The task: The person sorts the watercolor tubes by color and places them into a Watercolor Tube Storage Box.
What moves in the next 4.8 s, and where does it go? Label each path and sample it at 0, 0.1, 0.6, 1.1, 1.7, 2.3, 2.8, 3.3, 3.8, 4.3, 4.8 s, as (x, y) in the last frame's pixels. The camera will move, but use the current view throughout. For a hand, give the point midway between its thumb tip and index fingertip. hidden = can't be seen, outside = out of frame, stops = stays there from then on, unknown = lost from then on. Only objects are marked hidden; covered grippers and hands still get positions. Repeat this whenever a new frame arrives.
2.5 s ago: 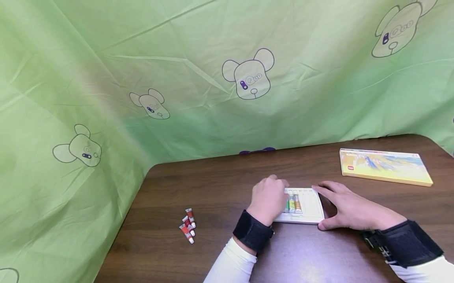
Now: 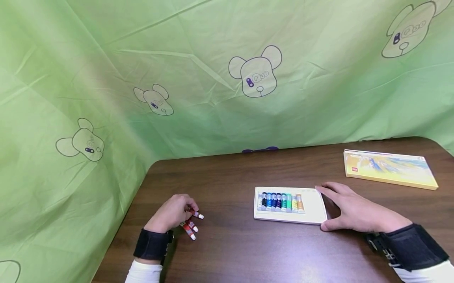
brown watercolor tube: (194, 213) (196, 212) (198, 207) (198, 204) (198, 204) (198, 204) (198, 203) (198, 202) (221, 199) (254, 203) (287, 203)
left hand: (196, 215) (198, 215) (200, 210) (202, 207) (203, 207) (203, 208) (202, 207) (202, 205) (226, 201) (260, 204) (291, 206)

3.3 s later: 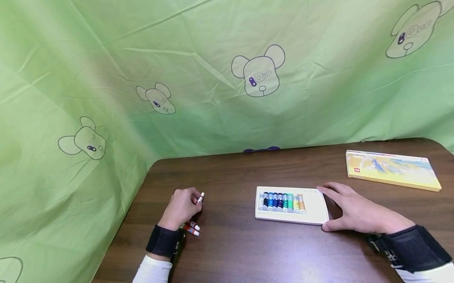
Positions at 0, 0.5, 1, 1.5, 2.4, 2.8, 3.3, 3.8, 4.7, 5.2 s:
brown watercolor tube: (199, 201) (223, 198) (256, 203) (289, 203) hidden hidden hidden hidden hidden hidden
left hand: (203, 204) (228, 201) (262, 203) (293, 206) (317, 206) (318, 205) (318, 203) (319, 207) (317, 210) (312, 206)

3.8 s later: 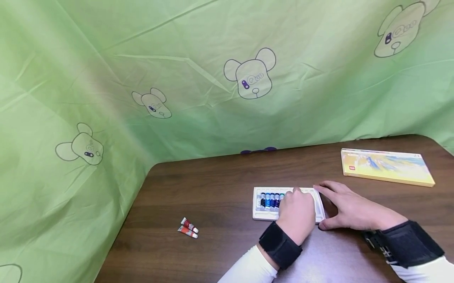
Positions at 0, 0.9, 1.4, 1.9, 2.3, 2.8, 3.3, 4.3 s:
left hand: (315, 206) (313, 209) (308, 205) (308, 206) (309, 205) (298, 197) (276, 193) (214, 208)

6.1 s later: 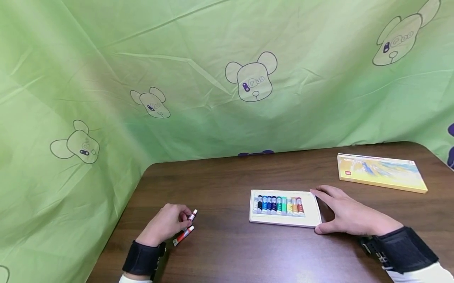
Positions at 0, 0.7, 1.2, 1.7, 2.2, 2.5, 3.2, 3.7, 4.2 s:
crimson red watercolor tube: (190, 219) (193, 215) (197, 214) (214, 207) (243, 204) (266, 209) (297, 207) hidden hidden
left hand: (195, 222) (196, 221) (199, 220) (217, 214) (249, 207) (270, 214) (300, 215) (309, 211) (315, 207)

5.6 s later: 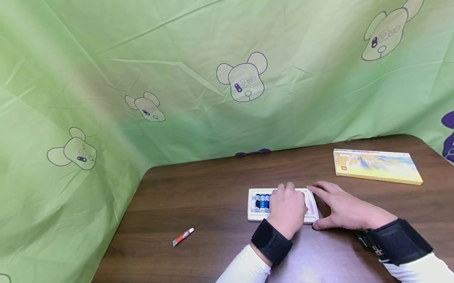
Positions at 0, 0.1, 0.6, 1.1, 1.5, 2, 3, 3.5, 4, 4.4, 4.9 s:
orange-red watercolor tube: (183, 237) (183, 237) (183, 237) (183, 237) (183, 237) (183, 236) (184, 235) (184, 228) (181, 225) stops
left hand: (310, 206) (309, 206) (305, 200) (284, 192) (258, 197) (221, 212) (192, 238) (189, 232) (186, 227) stops

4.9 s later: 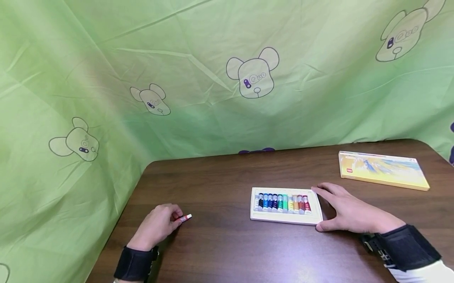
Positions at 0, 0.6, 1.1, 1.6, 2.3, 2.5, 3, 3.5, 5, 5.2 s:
orange-red watercolor tube: (182, 219) (182, 217) (188, 215) (208, 208) (249, 206) (260, 205) (288, 206) (306, 205) hidden hidden
left hand: (185, 224) (185, 222) (190, 220) (210, 213) (254, 207) (265, 206) (291, 209) (307, 216) (323, 212) (323, 213)

